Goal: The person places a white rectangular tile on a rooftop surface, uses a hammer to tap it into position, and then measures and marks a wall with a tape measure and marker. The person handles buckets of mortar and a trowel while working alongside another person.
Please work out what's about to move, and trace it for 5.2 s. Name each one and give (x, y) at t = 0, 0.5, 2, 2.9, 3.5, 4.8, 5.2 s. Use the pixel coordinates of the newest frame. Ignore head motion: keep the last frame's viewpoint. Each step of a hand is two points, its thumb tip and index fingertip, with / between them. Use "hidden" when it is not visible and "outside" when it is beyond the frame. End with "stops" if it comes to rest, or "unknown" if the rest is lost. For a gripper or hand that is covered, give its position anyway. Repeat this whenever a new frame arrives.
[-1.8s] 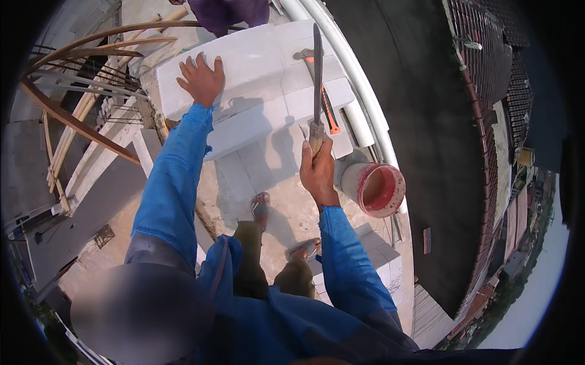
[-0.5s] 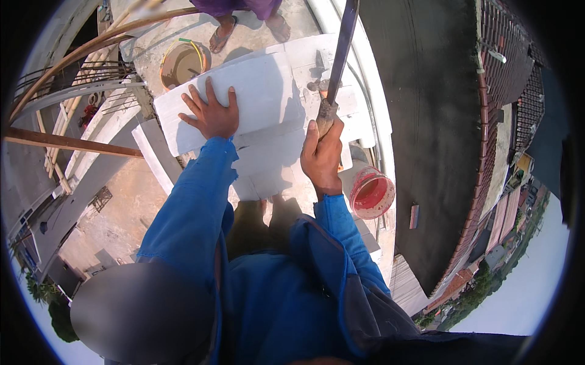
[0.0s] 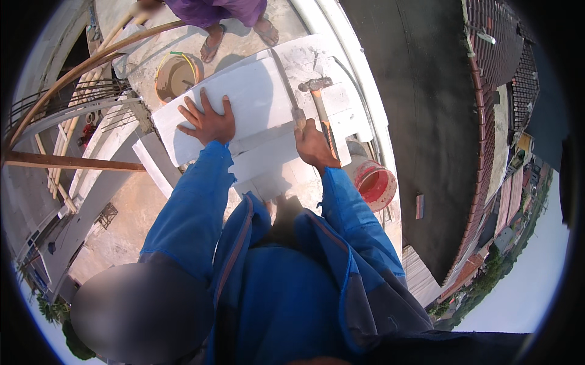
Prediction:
white rectangular concrete block: (223, 105) (224, 99) (226, 151) (225, 155) (222, 155) (220, 157) (223, 152)
machete with wooden handle: (290, 94) (322, 179) (315, 171) (323, 162) (308, 158) (300, 141) (292, 144)
left hand: (225, 99)/(201, 90) (245, 101)/(228, 55) (257, 175)/(256, 140) (257, 173)/(255, 137) (252, 176)/(251, 141) stops
right hand: (298, 127)/(308, 126) (320, 213)/(325, 209) (303, 206)/(312, 199) (301, 196)/(309, 191) (297, 190)/(305, 186) (292, 179)/(300, 177) (291, 175)/(299, 172)

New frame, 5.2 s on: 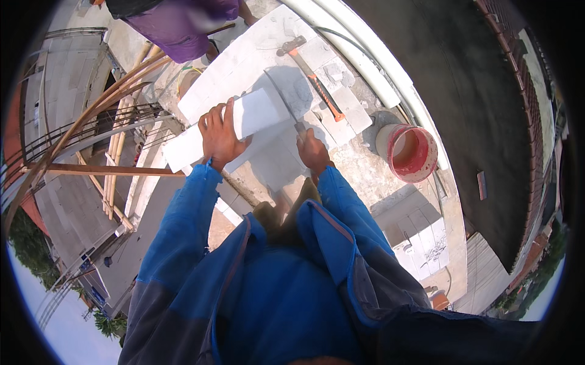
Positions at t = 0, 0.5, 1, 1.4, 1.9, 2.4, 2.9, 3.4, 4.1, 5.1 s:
white rectangular concrete block: (227, 130) (218, 170) (201, 233) (180, 236) (142, 200) (141, 171) (151, 156) (151, 151) (149, 141) (161, 137)
machete with wooden handle: (287, 106) (291, 91) (240, 190) (207, 198) (170, 153) (233, 99) (225, 101) (217, 102) stops
left hand: (247, 138)/(230, 99) (221, 186)/(209, 148) (211, 252)/(187, 237) (188, 252)/(169, 242) (149, 217)/(140, 209) (146, 187)/(131, 180) (153, 155)/(143, 166) (151, 145)/(143, 158) (148, 139)/(139, 149) (160, 132)/(150, 141)
right hand: (299, 140)/(308, 136) (313, 127)/(322, 121) (266, 201)/(271, 191) (224, 209)/(230, 199) (186, 166)/(189, 155) (243, 126)/(250, 117) (229, 123)/(227, 104) (204, 116)/(203, 98) (202, 116)/(196, 99) (195, 117)/(191, 99)

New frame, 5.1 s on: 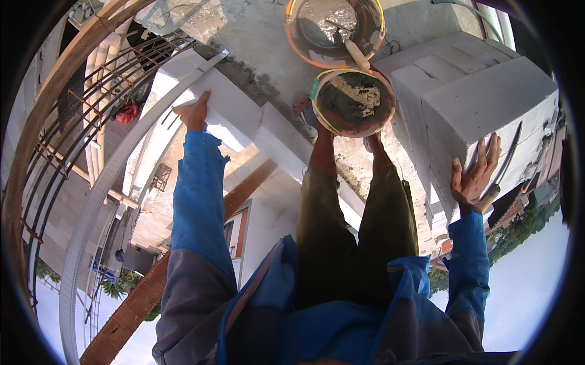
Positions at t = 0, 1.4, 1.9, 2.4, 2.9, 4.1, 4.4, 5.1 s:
white rectangular concrete block: (208, 99) (214, 92) (209, 90) (217, 82) (216, 95) (226, 97) (227, 97) (232, 101)
hammer with orange and black handle: (543, 157) (543, 157) (543, 157) (540, 179) (545, 170) (324, 144) stops
left hand: (209, 90)/(179, 107) (206, 93)/(191, 106) (218, 101)/(215, 111) (230, 111)/(214, 113) (233, 115)/(219, 123) (230, 89)/(194, 106) (227, 88)/(194, 102) (226, 87)/(195, 100)
right hand: (456, 156)/(482, 138) (456, 157)/(480, 136) (451, 156)/(468, 134) (539, 171)/(540, 165) (546, 174)/(546, 171) (324, 148)/(327, 153) stops

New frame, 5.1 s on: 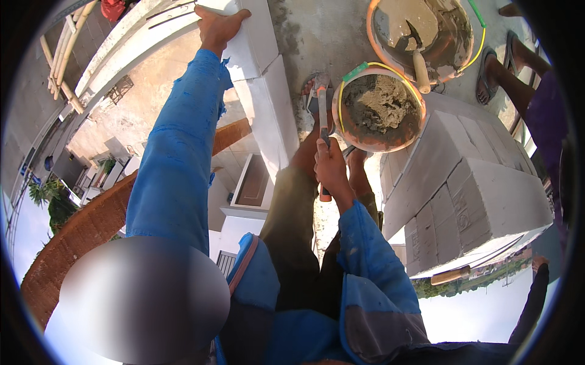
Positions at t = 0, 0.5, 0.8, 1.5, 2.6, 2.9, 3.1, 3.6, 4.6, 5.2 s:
hammer with orange and black handle: (324, 133) (326, 132) (336, 103) (267, 39) (310, 61) (300, 56) (291, 28) (272, 16) (248, 11) (253, 3)
left hand: (250, 11)/(202, 9) (249, 12)/(204, 14) (243, 52)/(227, 53) (247, 53)/(242, 55) (242, 59)/(235, 56) (242, 60)/(235, 57) (242, 59)/(235, 56) (240, 56)/(226, 50) (237, 17)/(207, 17) (237, 16)/(209, 16)
right hand: (320, 143)/(320, 145) (321, 141)/(322, 140) (333, 118)/(341, 107) (265, 57)/(278, 44) (307, 71)/(320, 64) (299, 66)/(313, 59) (291, 42)/(308, 39) (273, 27)/(294, 25) (252, 19)/(270, 13) (255, 13)/(276, 12)

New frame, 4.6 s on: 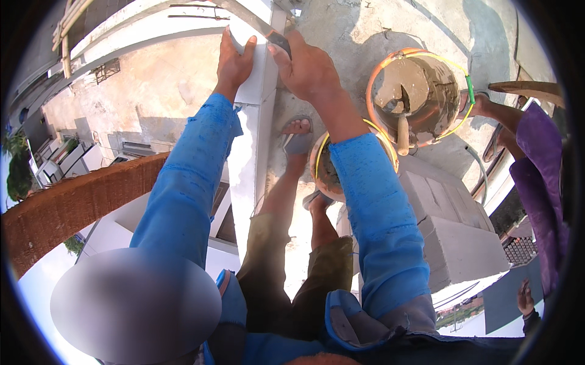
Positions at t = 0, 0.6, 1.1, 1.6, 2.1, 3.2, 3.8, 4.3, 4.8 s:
hammer with orange and black handle: (272, 38) (278, 32) (262, 40) (283, 48) (293, 75) (272, 51) (283, 42) (263, 35) (286, 29)
left hand: (254, 40)/(225, 28) (255, 38)/(228, 29) (254, 41)/(226, 31) (251, 57)/(234, 53) (244, 79)/(233, 75) (240, 84)/(231, 77) (255, 56)/(224, 42) (272, 40)/(233, 21) (280, 33)/(232, 9)
right hand: (275, 48)/(290, 48) (278, 43)/(293, 48) (263, 51)/(280, 52) (281, 60)/(295, 63) (292, 86)/(306, 88) (271, 61)/(286, 62) (284, 52)/(298, 59) (264, 45)/(283, 47) (286, 38)/(304, 44)

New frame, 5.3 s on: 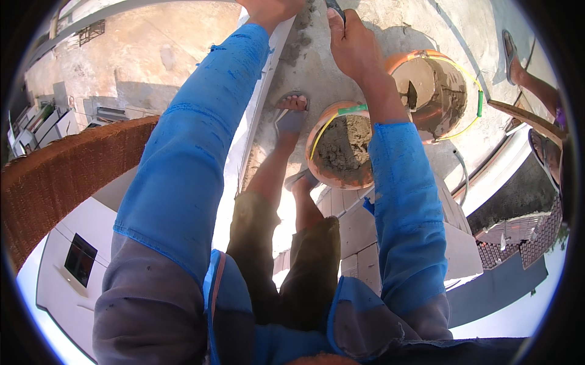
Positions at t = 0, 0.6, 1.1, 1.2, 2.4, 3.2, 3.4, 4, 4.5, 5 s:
hammer with orange and black handle: (334, 9) (284, 114) (285, 113) (293, 111) (329, 20) (322, 36) (312, 14) (317, 17) (316, 23) (346, 191)
left hand: outside (284, 17)/outside (290, 18)/outside (291, 15)/outside (247, 29)/(238, 36) (247, 28)/(238, 37) (246, 31)/(238, 39) (245, 30)/(235, 38) (242, 29)/(230, 36) (261, 104)/(248, 86)
right hand: (326, 18)/(340, 25) (286, 108)/(275, 112) (288, 111)/(278, 114) (292, 108)/(288, 110) (323, 28)/(338, 28) (318, 45)/(332, 44) (300, 23)/(318, 18) (308, 26)/(323, 27) (312, 37)/(326, 36) (334, 208)/(339, 195)

